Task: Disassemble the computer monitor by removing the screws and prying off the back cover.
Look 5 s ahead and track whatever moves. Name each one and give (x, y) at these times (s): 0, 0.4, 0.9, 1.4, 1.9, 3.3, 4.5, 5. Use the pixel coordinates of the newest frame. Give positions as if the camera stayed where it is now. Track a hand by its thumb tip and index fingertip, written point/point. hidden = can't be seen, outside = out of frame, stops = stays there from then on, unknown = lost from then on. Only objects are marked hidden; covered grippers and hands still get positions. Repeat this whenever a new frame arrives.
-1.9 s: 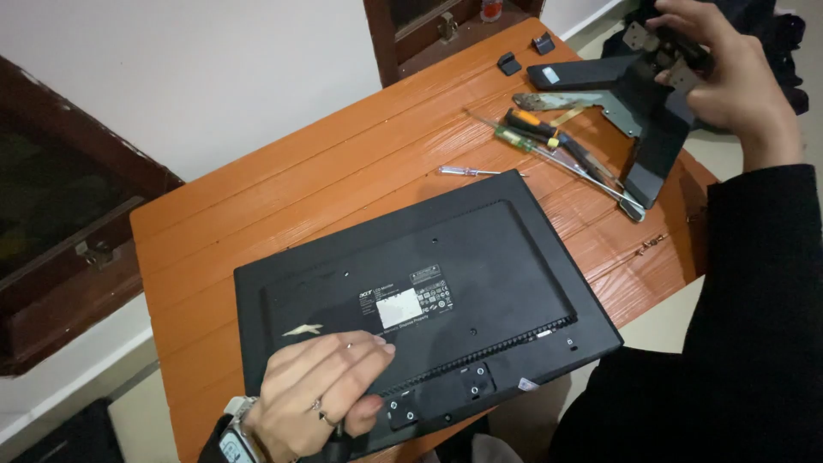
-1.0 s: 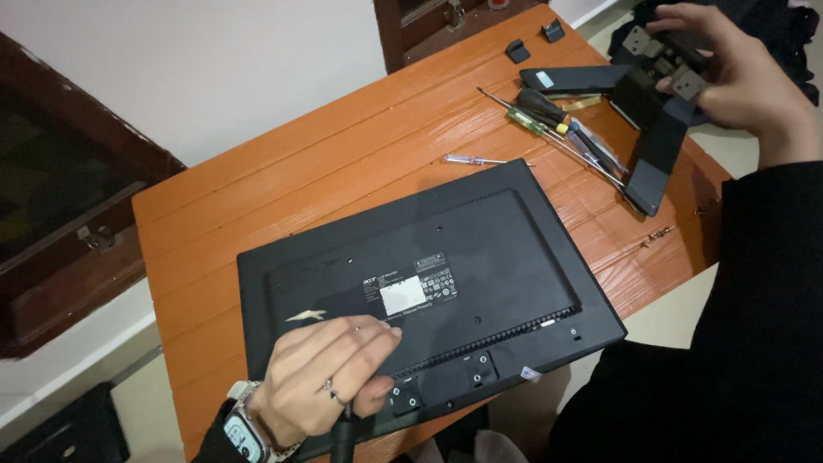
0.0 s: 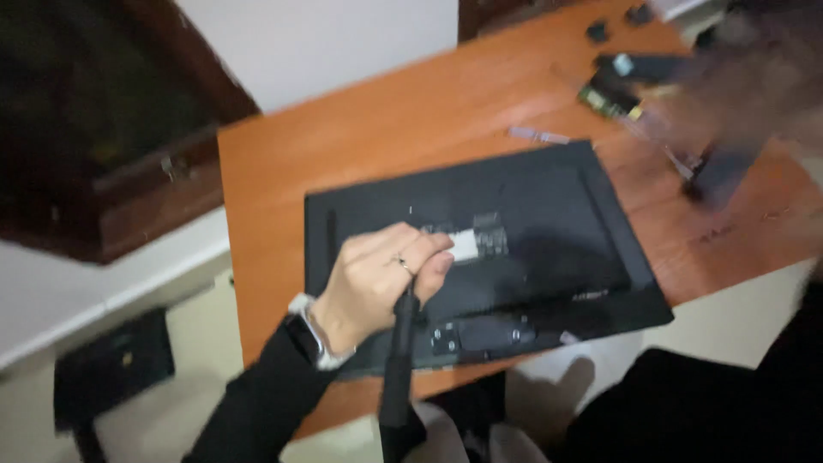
black Acer monitor: (473, 251) (473, 251) (473, 251) (506, 257) (502, 255) (419, 283) (422, 236) (418, 229)
black-handled screwdriver: (403, 341) (549, 322) (793, 162) (702, 182) (697, 189) (641, 191) (628, 197) (619, 193)
small purple-handled screwdriver: (541, 135) (541, 135) (541, 135) (541, 135) (541, 135) (541, 135) (541, 135) (516, 121)
left hand: (450, 256)/(454, 245) (537, 249)/(490, 266) (462, 236)/(450, 193) (542, 392)/(562, 295) (544, 354)/(586, 315) (367, 347)/(266, 331) (307, 191)/(293, 142) (470, 223)/(459, 192)
right hand: (753, 258)/(711, 168) (522, 347)/(505, 309) (799, 202)/(795, 175) (686, 215)/(674, 201) (692, 232)/(692, 208) (631, 234)/(632, 206) (634, 167)/(610, 137) (536, 137)/(519, 130)

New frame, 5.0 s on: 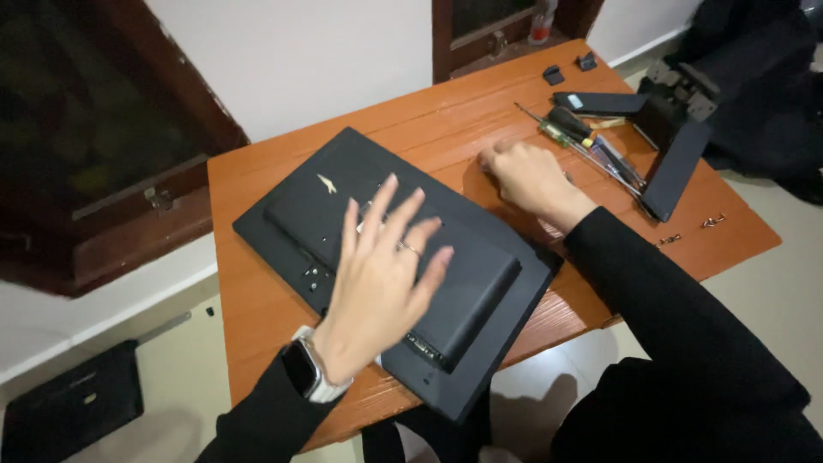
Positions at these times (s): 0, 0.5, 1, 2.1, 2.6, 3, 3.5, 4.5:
black-handled screwdriver: (580, 224) (572, 219) (564, 215) stops
small purple-handled screwdriver: (486, 161) (566, 204) (594, 252) (592, 324) (589, 328) (584, 333) (577, 323) hidden
left hand: (448, 254)/(437, 225) (510, 289)/(507, 248) (513, 291)/(515, 248) (509, 303)/(515, 255) (517, 308)/(511, 241) (516, 307)/(511, 242) (516, 303)/(512, 243) (513, 294)/(515, 245)
right hand: (505, 174)/(490, 168) (576, 208)/(564, 193) (606, 261)/(599, 238) (630, 364)/(591, 322) (657, 363)/(593, 321) (651, 376)/(590, 321) (609, 355)/(584, 323) (578, 381)/(568, 367)

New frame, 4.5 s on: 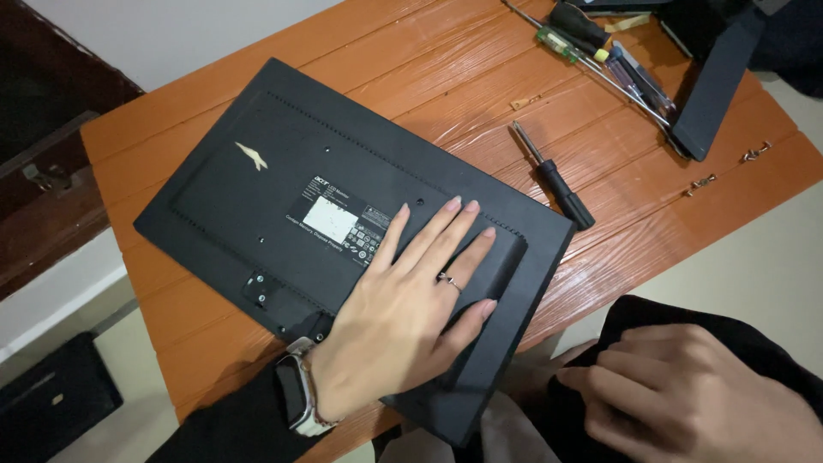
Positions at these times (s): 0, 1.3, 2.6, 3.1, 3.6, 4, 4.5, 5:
small purple-handled screwdriver: hidden hidden (554, 389) (525, 381) (545, 377) (709, 375) (567, 332) (589, 311)
left hand: (491, 302)/(491, 234) (490, 298)/(492, 230) (482, 287)/(467, 205) (478, 279)/(470, 210) (483, 284)/(475, 217) (489, 289)/(481, 221) stops
right hand: (575, 399)/(562, 379) (550, 402)/(538, 382) outside/(533, 453) (543, 423)/(524, 415) (590, 428)/(563, 412) (725, 383)/(813, 390) (588, 367)/(578, 362) (596, 334)/(597, 327)

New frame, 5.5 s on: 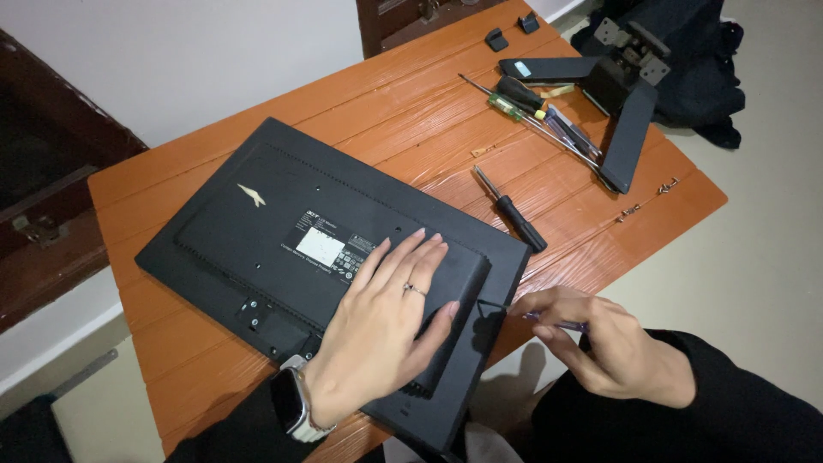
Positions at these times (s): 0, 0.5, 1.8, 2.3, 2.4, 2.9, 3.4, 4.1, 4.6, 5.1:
small purple-handled screwdriver: (538, 318) (537, 317) (541, 306) (540, 306) (541, 305) (687, 300) (584, 271) (571, 234) (573, 257) (584, 297)
left hand: (453, 305)/(445, 247) (453, 305)/(445, 247) (455, 307)/(447, 250) (455, 307)/(445, 249) (456, 308)/(445, 250) (453, 308)/(445, 252) (453, 310)/(445, 251) (455, 308)/(445, 246) (454, 306)/(445, 245) (487, 368)/(474, 282)
right hand: (544, 333)/(540, 321) (545, 331)/(537, 314) (549, 318)/(539, 298) (549, 317)/(538, 297) (550, 316)/(540, 298) (654, 334)/(662, 341) (596, 274)/(575, 265) (575, 230)/(573, 232) (578, 246)/(572, 256) (575, 299)/(565, 299)

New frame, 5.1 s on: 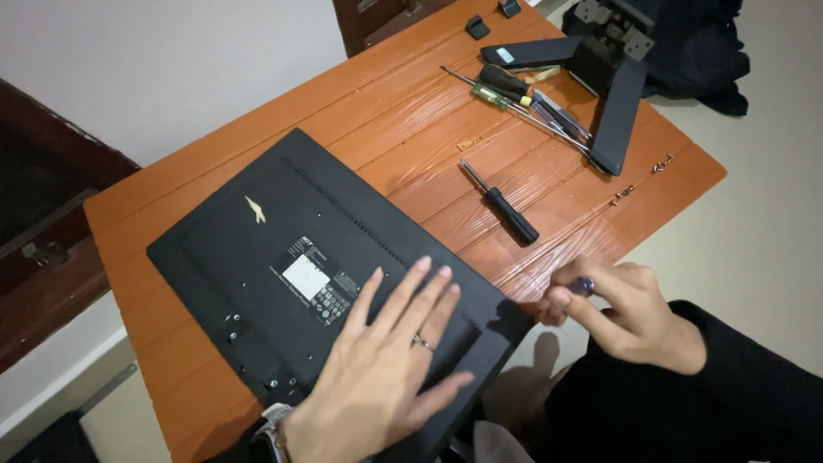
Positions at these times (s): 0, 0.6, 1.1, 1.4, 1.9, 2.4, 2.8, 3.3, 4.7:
small purple-handled screwdriver: (568, 293) (582, 316) (584, 360) (587, 380) (545, 401) (596, 401) (590, 394) (582, 387) (562, 407)
left hand: (473, 372)/(455, 285) (457, 395)/(464, 340) (455, 397)/(459, 337) (454, 394)/(460, 333) (449, 400)/(456, 333) (453, 389)/(457, 324) (453, 388)/(456, 322) (452, 384)/(456, 319) (457, 372)/(456, 312)
right hand: (558, 297)/(550, 296) (580, 306)/(559, 318) (564, 368)/(555, 362) (566, 387)/(560, 377) (562, 455)/(561, 431) (573, 404)/(567, 402) (583, 402)/(563, 397) (572, 391)/(552, 391) (552, 427)/(553, 398)

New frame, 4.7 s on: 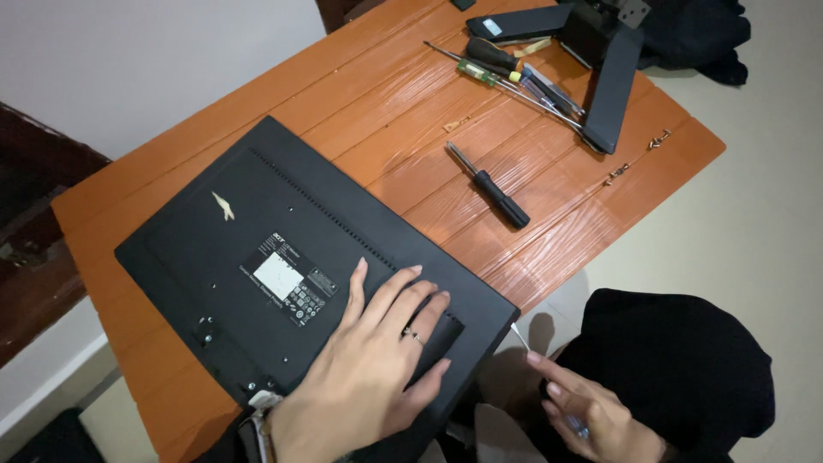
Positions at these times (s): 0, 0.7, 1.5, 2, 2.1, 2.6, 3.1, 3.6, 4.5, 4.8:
small purple-handled screwdriver: (556, 392) (547, 382) (579, 386) (585, 390) (588, 396) (602, 347) (654, 335) (631, 361) (584, 412) (593, 429)
right hand: (545, 411)/(546, 384) (539, 393)/(531, 357) (591, 417)/(570, 379) (601, 418)/(576, 386) (601, 424)/(577, 389) (634, 353)/(609, 344) (696, 339)/(672, 331) (739, 413)/(753, 405) (592, 437)/(597, 433) (584, 430)/(595, 422)

